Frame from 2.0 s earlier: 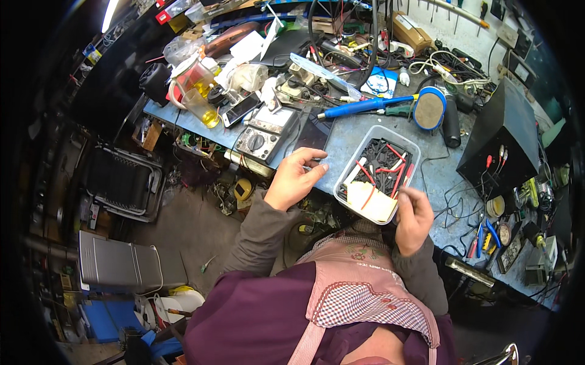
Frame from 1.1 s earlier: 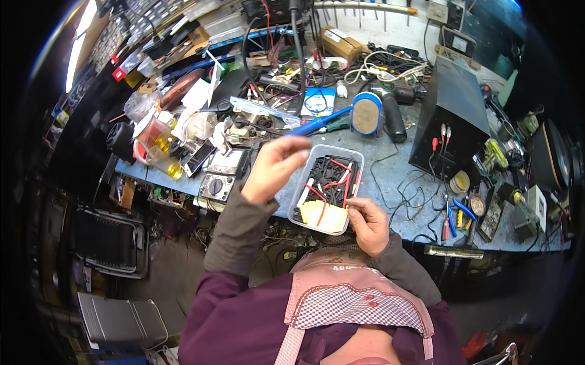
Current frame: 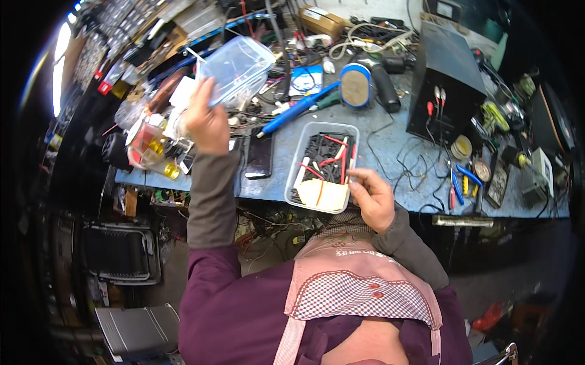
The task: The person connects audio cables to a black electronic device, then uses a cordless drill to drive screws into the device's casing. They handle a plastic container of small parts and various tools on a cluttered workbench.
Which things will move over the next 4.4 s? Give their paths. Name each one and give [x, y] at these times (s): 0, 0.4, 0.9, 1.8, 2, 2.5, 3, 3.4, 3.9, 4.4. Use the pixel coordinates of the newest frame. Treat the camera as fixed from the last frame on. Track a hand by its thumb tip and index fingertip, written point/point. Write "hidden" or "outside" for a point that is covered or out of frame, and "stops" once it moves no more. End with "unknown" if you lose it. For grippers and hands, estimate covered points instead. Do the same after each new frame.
clear lid with blue rim: [234, 70] [321, 177] [318, 168] [326, 170] [324, 170] [327, 168] [323, 172] stops
left hand: [217, 103]/[214, 81] [288, 186]/[292, 168] [284, 186]/[286, 162] [321, 163]/[304, 134] [326, 159]/[306, 128] [321, 139]/[318, 120] [311, 139]/[316, 117] [315, 137]/[321, 120] [313, 151]/[310, 121] [311, 136]/[315, 125]
right hand: [354, 184]/[349, 174] [363, 167]/[365, 145] [356, 151]/[360, 132] [343, 167]/[358, 130] [347, 168]/[358, 131] [347, 162]/[360, 128] [340, 201]/[344, 162] [332, 232]/[330, 190] [341, 219]/[331, 198] [342, 221]/[334, 195]

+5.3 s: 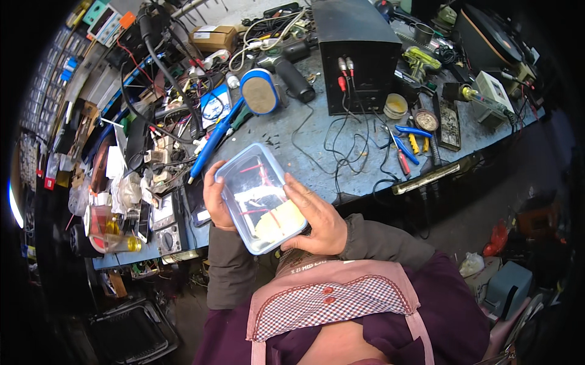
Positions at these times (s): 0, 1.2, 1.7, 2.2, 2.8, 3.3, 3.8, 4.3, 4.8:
clear plastic parts container: [261, 199] [207, 187] [115, 140] [138, 115] [124, 137] stops
clear lid with blue rim: [261, 197] [204, 183] [114, 137] [136, 114] [122, 136] stops
green cordless drill: [420, 60] [420, 60] [420, 60] [420, 60] [420, 60] [420, 60] [420, 60] [429, 57] [510, 96]
left hand: [217, 176]/[225, 160] [183, 238]/[186, 208] [93, 152]/[102, 153] [129, 131]/[130, 124] [255, 148]/[250, 143] [256, 147]/[253, 143] [261, 135]/[259, 131] [275, 130]/[273, 129] [258, 128]/[257, 124]
right hand: [285, 249]/[287, 185] [274, 245]/[259, 201] [265, 230]/[269, 224] [264, 235]/[272, 231] [421, 182]/[425, 178] [444, 124]/[461, 110] [424, 66]/[425, 68] [416, 60]/[414, 60] [484, 106]/[489, 96]

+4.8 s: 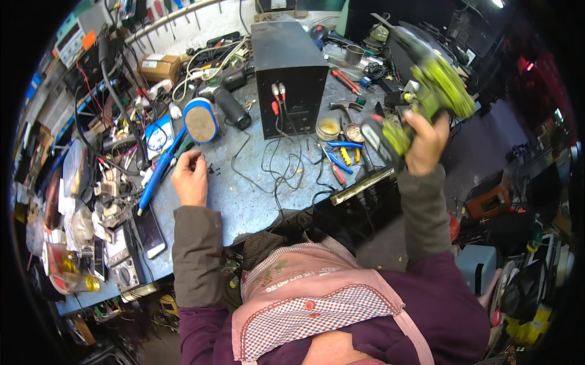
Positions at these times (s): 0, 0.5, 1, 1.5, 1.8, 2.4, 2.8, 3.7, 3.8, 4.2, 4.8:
green cordless drill: [431, 96] [421, 221] [382, 201] [375, 189] [372, 188] [367, 170] [374, 173] [354, 156] [352, 153] [351, 148] [405, 201]
small black screw: hidden hidden [329, 112] [324, 105] [327, 87] [313, 84] [315, 85] [315, 76] [316, 75] [315, 73] hidden
left hand: [201, 156]/[200, 153] [303, 110]/[306, 111] [326, 102]/[332, 109] [316, 95]/[323, 101] [320, 74]/[331, 80] [304, 77]/[314, 79] [305, 75]/[317, 77] [314, 77]/[323, 72] [314, 77]/[324, 72] [320, 83]/[331, 80] [261, 77]/[246, 47]
right hand: [410, 111]/[415, 101] [390, 228]/[391, 217] [354, 215]/[360, 200] [351, 205]/[355, 190] [354, 198]/[369, 173] [346, 190]/[350, 177] [345, 190]/[351, 178] [347, 173]/[359, 149] [346, 171]/[357, 148] [348, 166]/[356, 152] [373, 218]/[377, 208]

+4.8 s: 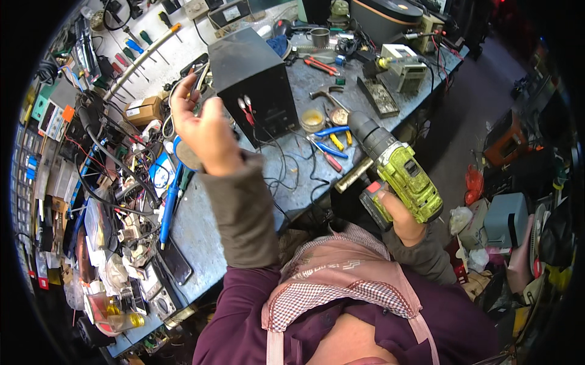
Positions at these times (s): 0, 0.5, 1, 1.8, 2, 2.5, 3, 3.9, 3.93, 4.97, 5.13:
green cordless drill: [400, 175] [378, 195] [383, 153] [398, 186] [397, 194] [382, 216] [367, 216] [354, 191] [353, 191] [340, 187] [343, 180]
black speaker box: [253, 84] [256, 86] [265, 95] [256, 101] stops
small black screw: hidden hidden hidden hidden hidden hidden [272, 156] [306, 143] [306, 142] [301, 140] [299, 137]
left hand: [224, 98]/[200, 76] [238, 102]/[220, 66] [246, 115]/[234, 86] [211, 194]/[207, 189] [224, 188]/[219, 184] [215, 182]/[213, 178] [256, 152]/[266, 152] [310, 145]/[316, 147] [309, 145]/[315, 147] [303, 143]/[310, 152] [303, 145]/[312, 149]
right hand: [377, 198]/[379, 187] [374, 216]/[372, 203] [375, 168]/[374, 159] [387, 206]/[386, 197] [386, 212]/[385, 203] [367, 235]/[363, 226] [349, 236]/[341, 222] [343, 209]/[344, 199] [342, 208]/[343, 196] [338, 200]/[340, 187] [335, 197]/[338, 182]

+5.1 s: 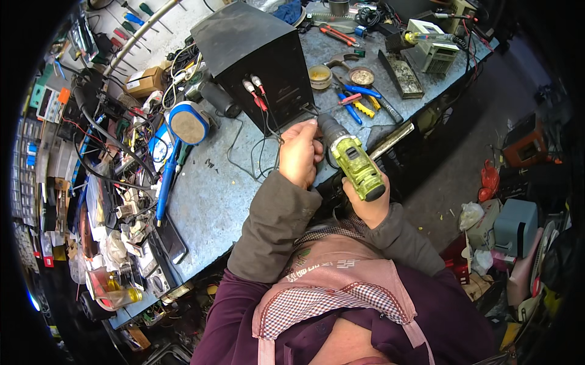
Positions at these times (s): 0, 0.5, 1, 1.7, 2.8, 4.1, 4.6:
green cordless drill: [354, 163] [373, 160] [371, 165] [370, 161] [380, 186] [364, 220] [353, 199]
left hand: [312, 121]/[321, 125] [324, 120]/[329, 122] [333, 123]/[333, 118] [332, 122]/[328, 118] [206, 166]/[203, 164] [198, 158]/[199, 156] [236, 111]/[246, 111]
right hand: [344, 181]/[348, 165] [358, 176]/[350, 164] [358, 174]/[347, 164] [356, 174]/[343, 163] [361, 209]/[352, 183] [351, 235]/[346, 221] [335, 223]/[326, 207]

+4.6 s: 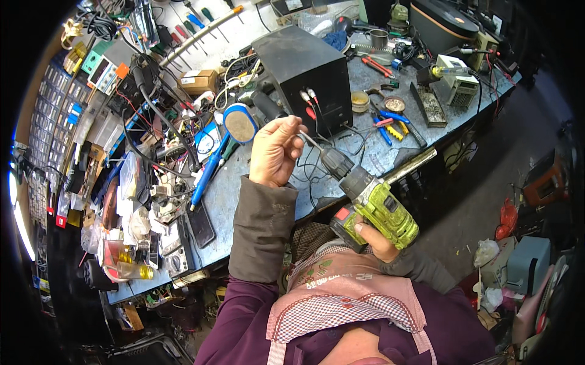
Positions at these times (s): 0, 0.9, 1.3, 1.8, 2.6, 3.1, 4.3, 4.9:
green cordless drill: [378, 208] [375, 168] [373, 164] [362, 161] [371, 208] [369, 209] [360, 182] [371, 175]
small black screw: [298, 130] [303, 90] [302, 88] [294, 85] hidden hidden hidden hidden
left hand: [288, 118]/[296, 120] [294, 84]/[304, 86] [298, 88]/[311, 83] [295, 93]/[299, 91] [247, 168]/[243, 164] [247, 141]/[257, 154] [287, 100]/[302, 103] [286, 97]/[300, 98]
right hand: [359, 228]/[353, 213] [347, 200]/[348, 191] [342, 195]/[343, 186] [333, 187]/[334, 174] [353, 228]/[349, 211] [349, 230]/[345, 212] [339, 205]/[341, 192] [344, 200]/[341, 192]

